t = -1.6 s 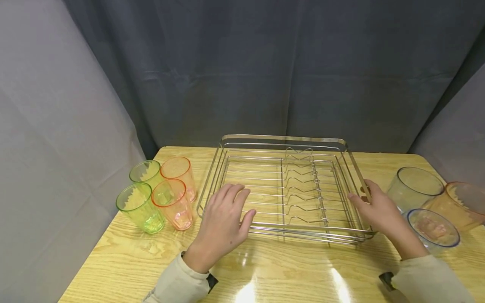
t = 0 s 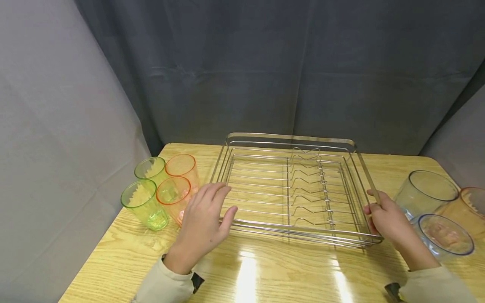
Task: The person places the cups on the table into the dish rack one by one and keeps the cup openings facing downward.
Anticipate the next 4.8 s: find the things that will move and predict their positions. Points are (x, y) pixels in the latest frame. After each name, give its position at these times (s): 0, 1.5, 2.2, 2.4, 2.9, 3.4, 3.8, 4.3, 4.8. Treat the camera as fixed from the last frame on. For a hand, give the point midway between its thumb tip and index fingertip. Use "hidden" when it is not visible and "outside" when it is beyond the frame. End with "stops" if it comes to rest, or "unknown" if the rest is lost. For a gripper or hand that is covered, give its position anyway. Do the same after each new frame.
translucent orange plastic cup: (174, 199) (174, 199) (174, 199) (174, 199) (189, 194) (192, 195) (190, 196) (185, 197) (178, 193)
left hand: (241, 197) (192, 185) (195, 184) (193, 184) (197, 186) (203, 185) (203, 187) (202, 186) (193, 183)

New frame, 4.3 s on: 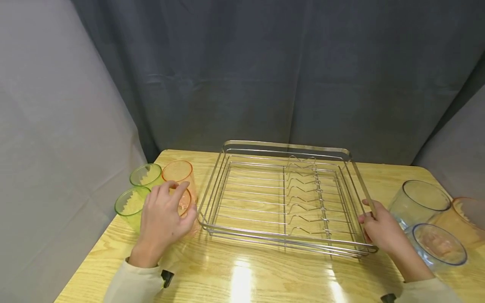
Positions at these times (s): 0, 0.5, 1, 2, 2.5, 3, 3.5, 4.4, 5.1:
translucent orange plastic cup: (184, 206) (178, 204) (177, 199) (195, 196) (198, 191) (200, 192) (208, 192) (238, 197) (251, 201)
left hand: (198, 193) (189, 190) (177, 181) (189, 179) (191, 176) (194, 178) (202, 179) (229, 182) (241, 187)

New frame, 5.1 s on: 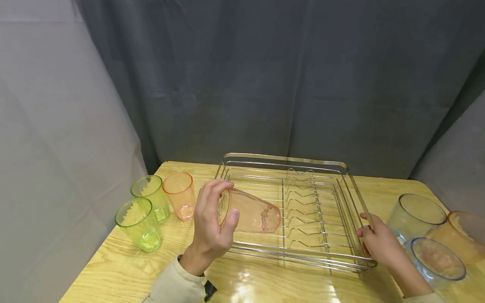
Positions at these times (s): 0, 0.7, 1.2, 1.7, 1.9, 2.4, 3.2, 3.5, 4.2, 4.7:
translucent orange plastic cup: (250, 212) (262, 215) (268, 216) (275, 216) (279, 219) (280, 220) (285, 215) (291, 211) (288, 204) (277, 191)
left hand: (240, 198) (251, 200) (256, 198) (261, 199) (263, 201) (262, 200) (248, 194) (225, 191) (215, 197) (215, 198)
right hand: (366, 217) (367, 213) (360, 205) (318, 213) (308, 218) (300, 219) (309, 215) (317, 212) (311, 202) (295, 186)

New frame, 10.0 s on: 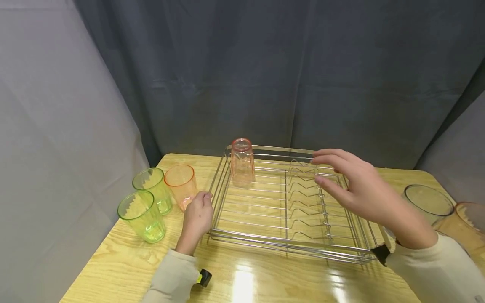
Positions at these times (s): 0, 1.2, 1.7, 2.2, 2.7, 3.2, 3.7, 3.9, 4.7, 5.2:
translucent orange plastic cup: (182, 185) (182, 185) (182, 185) (182, 185) (182, 185) (182, 185) (182, 185) (182, 185) (189, 193) (191, 194)
left hand: (218, 193) (218, 193) (219, 193) (208, 185) (197, 169) (189, 162) (197, 157) (199, 164) (203, 169) (207, 172)
right hand: (317, 172) (370, 200) (368, 204) (367, 205) (368, 205) (368, 206) (367, 206) (367, 206) (370, 205) (373, 205)

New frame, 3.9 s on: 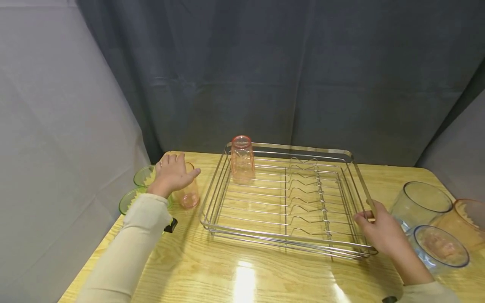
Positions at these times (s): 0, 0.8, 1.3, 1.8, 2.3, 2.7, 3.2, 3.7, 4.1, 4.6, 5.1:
translucent orange plastic cup: (186, 188) (187, 188) (190, 189) (193, 184) (193, 177) (189, 173) (185, 174) (189, 179) (191, 178) (200, 185) (209, 187)
left hand: (199, 161) (203, 166) (207, 169) (211, 172) (208, 161) (202, 155) (193, 152) (196, 155) (193, 155) (201, 159) (208, 163)

